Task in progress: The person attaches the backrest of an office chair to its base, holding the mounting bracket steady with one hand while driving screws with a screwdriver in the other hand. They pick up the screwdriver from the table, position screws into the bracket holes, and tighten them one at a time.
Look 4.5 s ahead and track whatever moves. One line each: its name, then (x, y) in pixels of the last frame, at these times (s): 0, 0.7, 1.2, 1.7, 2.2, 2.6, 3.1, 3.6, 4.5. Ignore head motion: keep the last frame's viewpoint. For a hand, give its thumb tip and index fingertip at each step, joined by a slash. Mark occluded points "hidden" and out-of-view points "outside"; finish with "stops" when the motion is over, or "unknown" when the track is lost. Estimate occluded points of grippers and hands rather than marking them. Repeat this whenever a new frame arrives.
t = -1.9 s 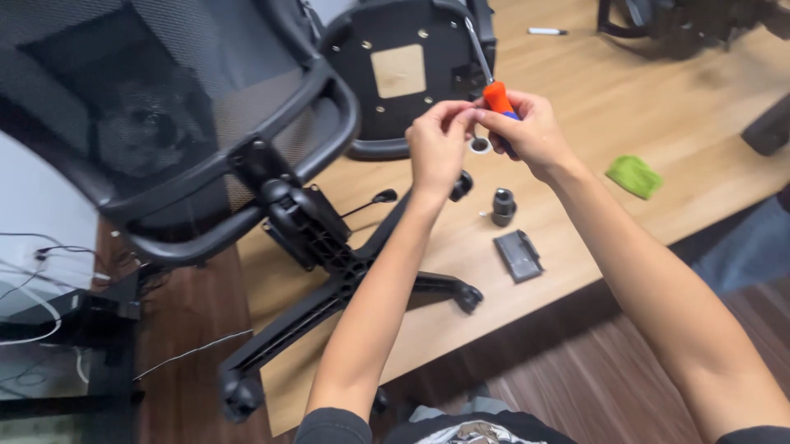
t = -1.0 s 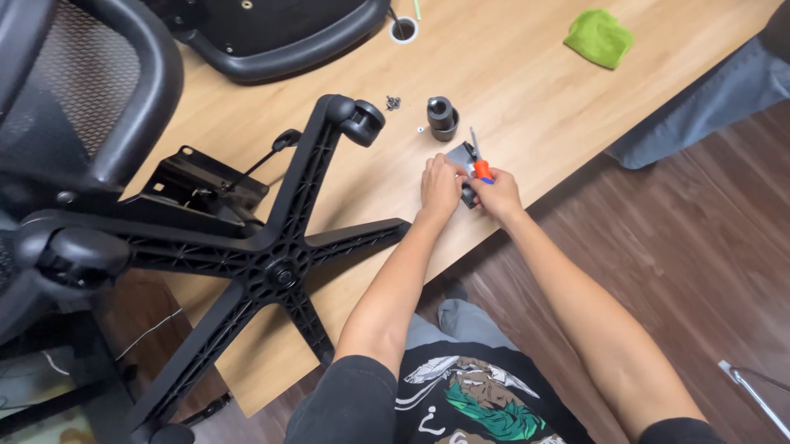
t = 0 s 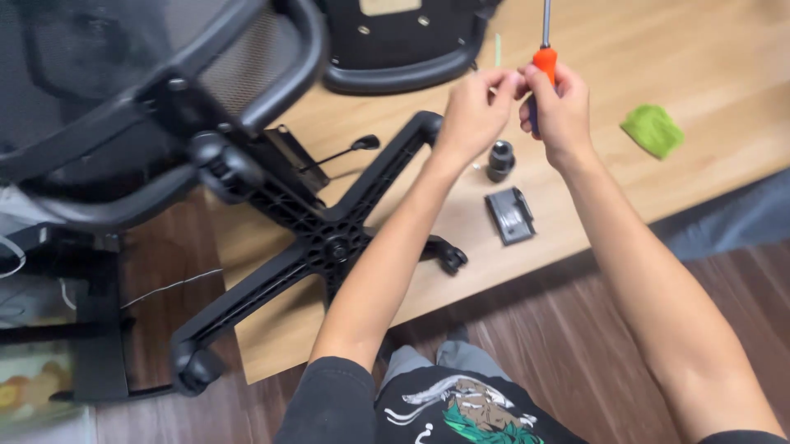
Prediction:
orange and blue screwdriver: (544, 64) (237, 97) (229, 78) (198, 59) (174, 26) (158, 4) (155, 2) (132, 3) outside
black mesh office chair backrest: (130, 80) (130, 80) (95, 38) (88, 15) outside outside outside outside outside
left hand: (515, 75)/(521, 79) (147, 112)/(158, 131) (171, 66)/(182, 62) (158, 41)/(169, 38) (151, 24)/(161, 18) (154, 22)/(168, 23) (153, 22)/(166, 22) (158, 23)/(171, 28) (161, 19)/(169, 20)
right hand: (532, 66)/(523, 76) (233, 115)/(237, 102) (238, 100)/(230, 67) (209, 79)/(215, 45) (180, 29)/(203, 26) outside/(209, 15) (152, 10)/outside (142, 4)/outside outside

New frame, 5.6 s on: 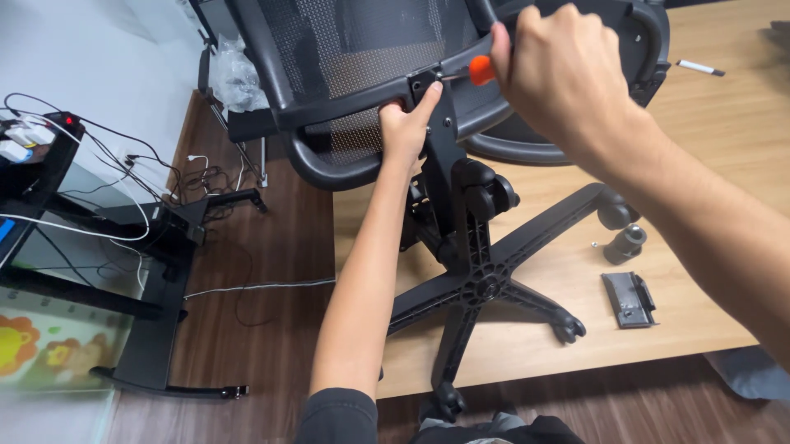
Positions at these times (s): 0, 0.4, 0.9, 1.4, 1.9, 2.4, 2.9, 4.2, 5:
black mesh office chair backrest: (368, 57) (370, 52) (371, 50) (374, 49) (373, 46) (371, 44) stops
right hand: (495, 33)/(533, 47) (484, 63)/(522, 59) (490, 85)/(522, 65) (484, 96)/(503, 60) (495, 100)/(495, 54) (488, 93)/(499, 55) (501, 93)/(500, 51) (488, 90)/(493, 54) (475, 79)/(493, 33)

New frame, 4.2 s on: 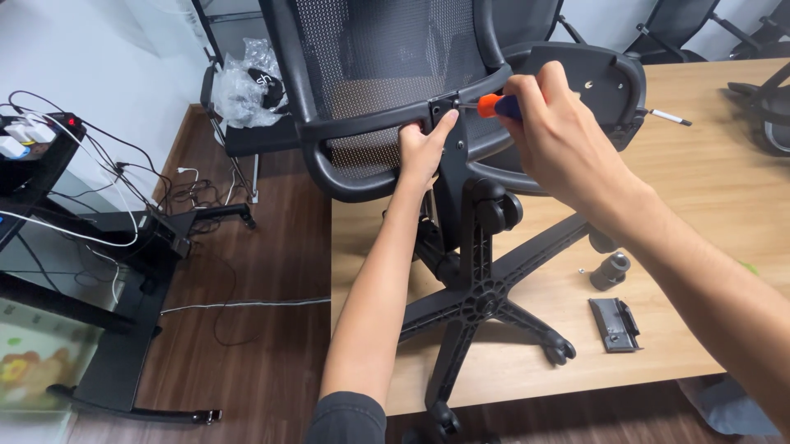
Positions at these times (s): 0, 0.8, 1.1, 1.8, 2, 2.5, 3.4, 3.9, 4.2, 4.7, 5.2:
orange and blue screwdriver: (490, 106) (492, 103) (494, 105) (499, 100) (497, 98) (506, 101) (506, 91) (506, 88) (501, 88) stops
black mesh office chair backrest: (389, 73) (389, 71) (390, 71) (388, 65) (389, 64) (390, 63) (389, 57) (389, 55) (387, 55) stops
right hand: (504, 122)/(511, 91) (495, 111)/(513, 73) (503, 101)/(520, 91) (524, 117)/(515, 92) (530, 124)/(506, 95) (530, 97)/(554, 93) (534, 110)/(528, 78) (515, 93)/(547, 51) (514, 88)/(530, 70) (520, 100)/(524, 65) (503, 112)/(517, 57)

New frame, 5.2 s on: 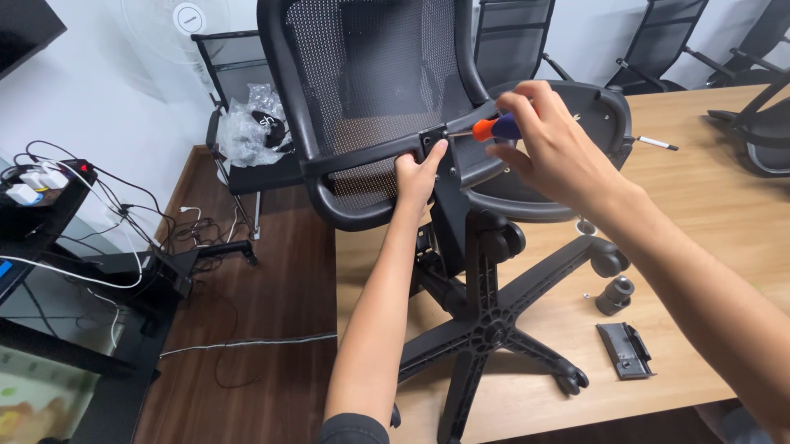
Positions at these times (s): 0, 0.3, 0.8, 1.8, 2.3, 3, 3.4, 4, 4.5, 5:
right hand: (491, 151)/(500, 104) (502, 122)/(527, 126) (496, 127)/(506, 103) (503, 121)/(533, 124) (505, 127)/(532, 123) (508, 150)/(504, 114) (523, 117)/(540, 133) (511, 133)/(521, 114) (506, 152)/(510, 117) (517, 125)/(537, 118)

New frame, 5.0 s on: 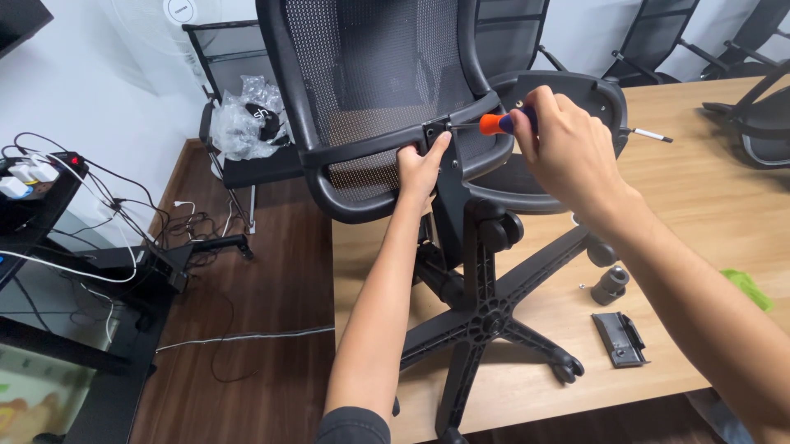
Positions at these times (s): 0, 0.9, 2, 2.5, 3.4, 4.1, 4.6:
right hand: (513, 115)/(532, 108) (522, 131)/(522, 95) (509, 124)/(529, 87) (518, 139)/(511, 104) (504, 124)/(513, 99) (504, 121)/(529, 86) (506, 120)/(523, 99)

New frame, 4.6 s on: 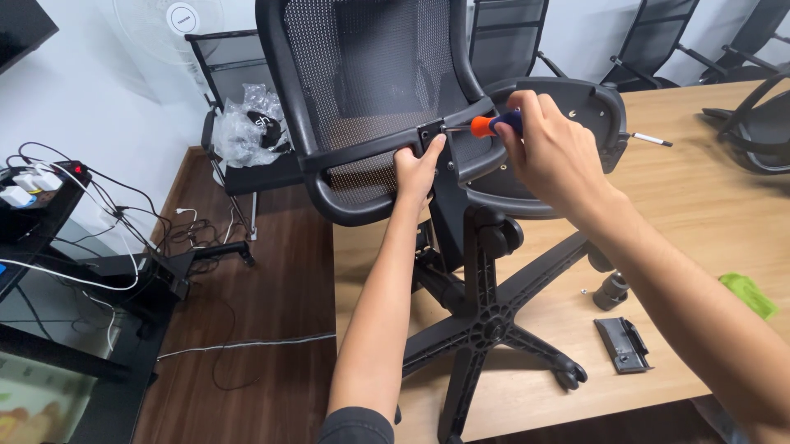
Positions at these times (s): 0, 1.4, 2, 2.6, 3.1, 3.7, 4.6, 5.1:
right hand: (498, 127)/(514, 107) (509, 130)/(521, 102) (507, 125)/(528, 105) (519, 149)/(514, 118) (512, 132)/(511, 121) (495, 145)/(498, 115) (500, 158)/(499, 124) (509, 140)/(508, 111)

